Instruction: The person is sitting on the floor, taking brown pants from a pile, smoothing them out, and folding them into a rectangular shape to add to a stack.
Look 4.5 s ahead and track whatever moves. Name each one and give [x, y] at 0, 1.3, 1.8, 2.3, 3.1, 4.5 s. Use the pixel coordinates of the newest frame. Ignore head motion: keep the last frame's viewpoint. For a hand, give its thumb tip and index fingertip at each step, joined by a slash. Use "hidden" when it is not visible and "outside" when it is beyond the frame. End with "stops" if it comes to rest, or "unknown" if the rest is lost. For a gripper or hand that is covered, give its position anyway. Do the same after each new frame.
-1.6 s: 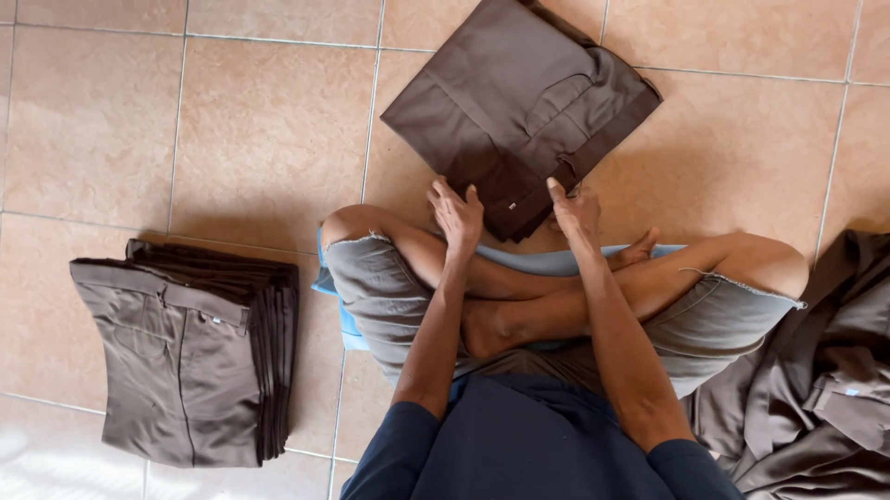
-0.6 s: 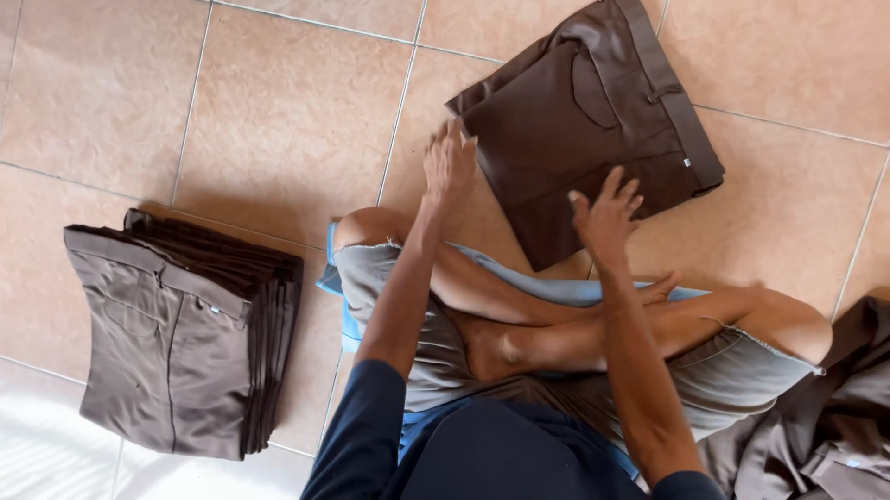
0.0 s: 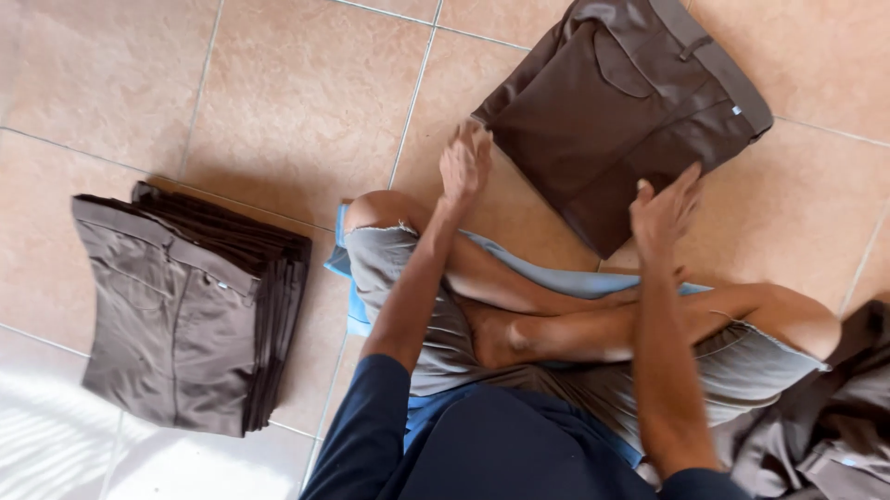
left hand: [489, 145]/[481, 133] [509, 163]/[496, 146] [497, 161]/[488, 153] [482, 157]/[475, 153] [505, 162]/[498, 155] [508, 153]/[499, 151]
right hand: [638, 186]/[692, 169] [651, 206]/[659, 219] [655, 203]/[664, 211] [654, 208]/[663, 214] [655, 214]/[677, 219] [661, 215]/[674, 218]

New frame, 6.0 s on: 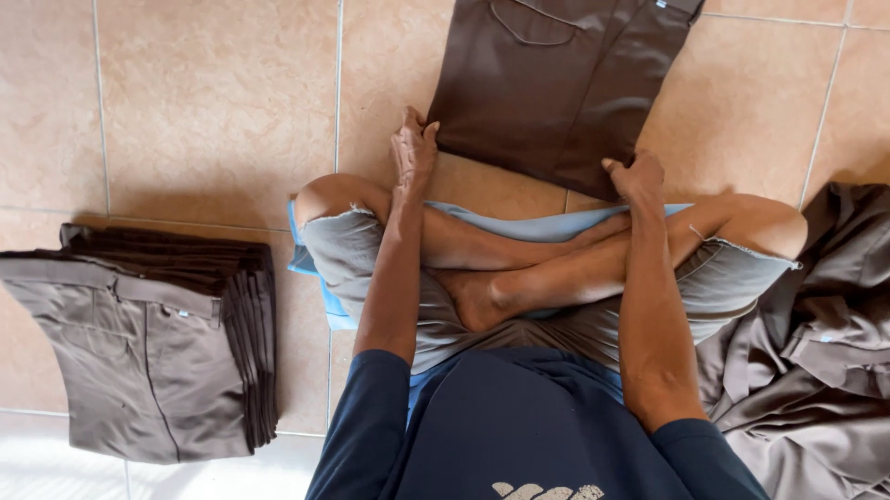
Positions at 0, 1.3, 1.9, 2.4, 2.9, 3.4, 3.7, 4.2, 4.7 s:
folded brown pants: [559, 76] [532, 36] [507, 61] [508, 59] [503, 62] [499, 69] [509, 38] [505, 81] [480, 89]
left hand: [438, 124]/[424, 123] [394, 67]/[378, 56] [405, 99]/[393, 96] [455, 125]/[410, 80] [446, 26]/outside [430, 25]/outside [399, 81]/[378, 77] [417, 100]/[394, 104] [396, 106]/[373, 90]
right hand: [609, 160]/[637, 157] [604, 43]/[635, 20] [584, 122]/[615, 107] [581, 107]/[613, 83] [531, 122]/[559, 85] [533, 114]/[558, 81] [578, 72]/[625, 66] [580, 103]/[604, 100] [554, 93]/[565, 78]

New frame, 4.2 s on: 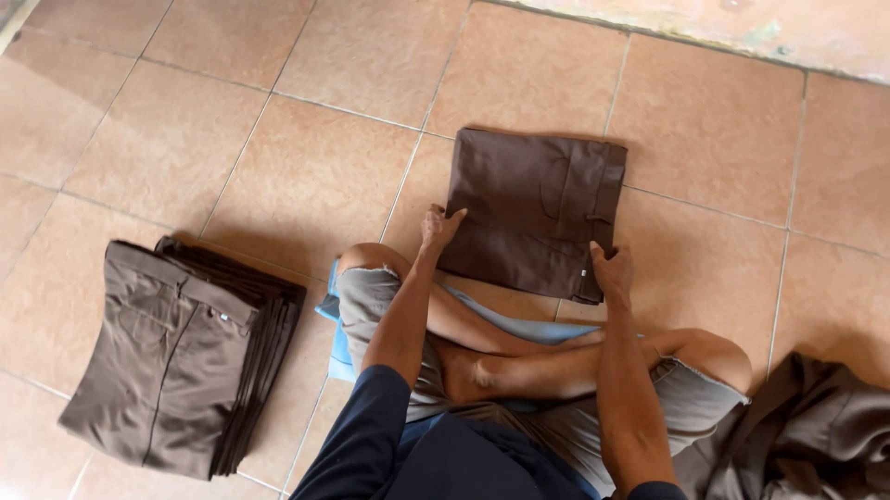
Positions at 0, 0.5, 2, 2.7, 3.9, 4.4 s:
folded brown pants: [535, 212] [506, 215] [93, 418] [122, 403] hidden hidden
left hand: [464, 210]/[446, 210] [447, 207]/[433, 194] outside [116, 478]/[118, 483] [641, 294]/[626, 237] outside
right hand: [592, 241]/[614, 245] [568, 224]/[580, 217] [149, 348]/[156, 314] [179, 339]/[183, 320] [762, 386]/[796, 380] outside

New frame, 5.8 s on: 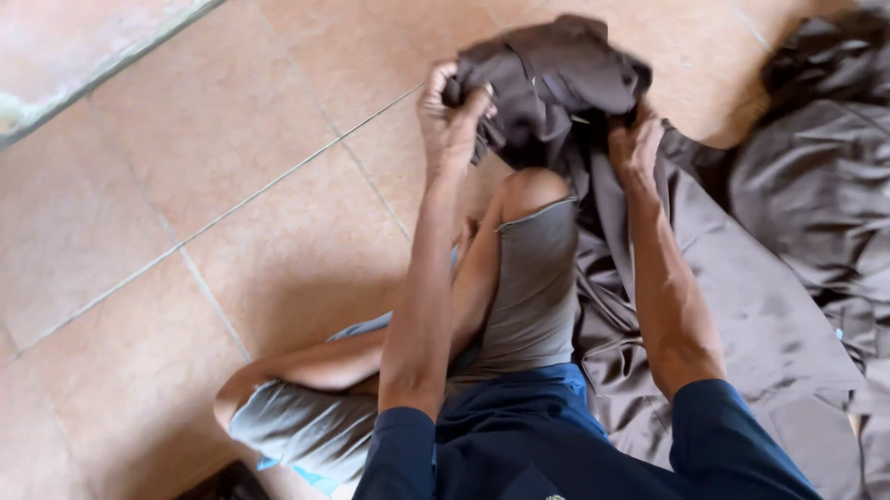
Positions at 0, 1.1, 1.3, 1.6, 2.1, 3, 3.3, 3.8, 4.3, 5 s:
brown pants with red inner label: [556, 97] [308, 240] [301, 241] [190, 296] [291, 242] [307, 268] [330, 262] [317, 267] [307, 282] [322, 247]
left hand: [486, 96]/[471, 76] [300, 306]/[260, 321] [276, 299]/[258, 302] [112, 295]/[65, 294] [270, 278]/[230, 283] [369, 332]/[349, 323] [301, 348]/[308, 341] [243, 286]/[212, 290] [360, 257]/[338, 252] [275, 292]/[270, 287]
right hand: [616, 117]/[620, 101] [375, 262]/[366, 213] [377, 246]/[369, 236] [258, 408]/[270, 381] [360, 307]/[359, 293] [371, 301]/[346, 252] [442, 236]/[438, 229] [378, 315]/[359, 294] [365, 203]/[354, 224] [368, 151]/[377, 140]

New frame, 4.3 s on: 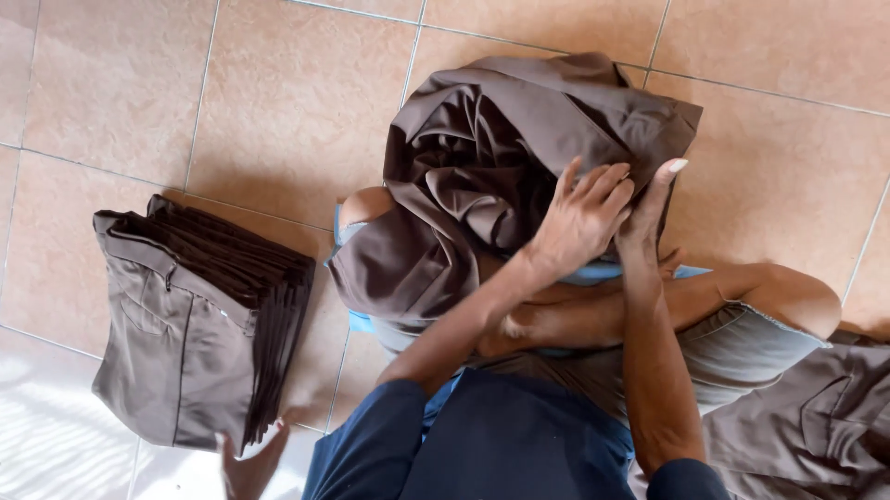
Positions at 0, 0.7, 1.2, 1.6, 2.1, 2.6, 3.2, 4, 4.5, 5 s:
brown pants with red inner label: [517, 164] [555, 150] [550, 128] [542, 117] [557, 120] [560, 130] [567, 126] [568, 121] [543, 149] [517, 146]
left hand: [627, 215]/[622, 194] [488, 144]/[490, 136] [444, 159]/[440, 108] [438, 88]/[439, 55] [487, 217]/[482, 156] [462, 84]/[468, 62] [500, 182]/[473, 125] [582, 246]/[596, 157] [601, 239]/[608, 218] [461, 130]/[466, 133]
right hand: [671, 172]/[626, 171] [724, 130]/[736, 127] [648, 171]/[655, 170] [730, 124]/[729, 114] [644, 172]/[673, 152] [695, 157]/[716, 135] [669, 179]/[701, 163] [647, 230]/[654, 231] [619, 230]/[668, 211] [591, 221]/[623, 191]

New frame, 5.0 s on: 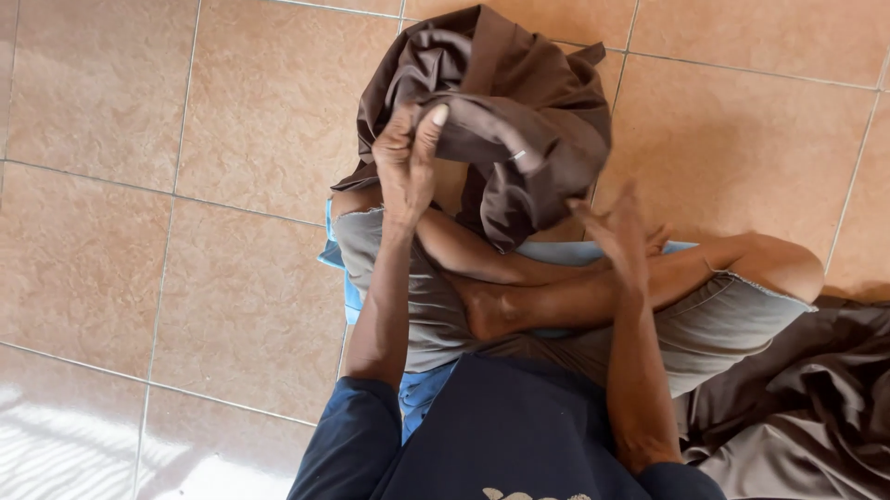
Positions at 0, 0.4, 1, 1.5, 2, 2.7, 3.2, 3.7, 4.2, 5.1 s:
brown pants with red inner label: [503, 128] [504, 140] [544, 150] [546, 140] [523, 152] [518, 168] [524, 162] [524, 177] [532, 165] [526, 205]
left hand: [447, 114]/[452, 118] [417, 107]/[421, 107] [441, 118]/[446, 132] [433, 62]/[431, 83] [527, 178]/[523, 173] [471, 140]/[471, 138] [520, 180]/[514, 179] [485, 190]/[489, 198] [543, 135]/[535, 122] [569, 205]/[570, 166]
right hand: [581, 205]/[611, 174] [584, 211]/[582, 195] [677, 181]/[702, 168] [664, 184]/[668, 176] [572, 258]/[550, 242] [633, 230]/[637, 220] [541, 314]/[548, 316] [584, 123]/[621, 94] [595, 196]/[623, 196] [594, 195]/[594, 174]

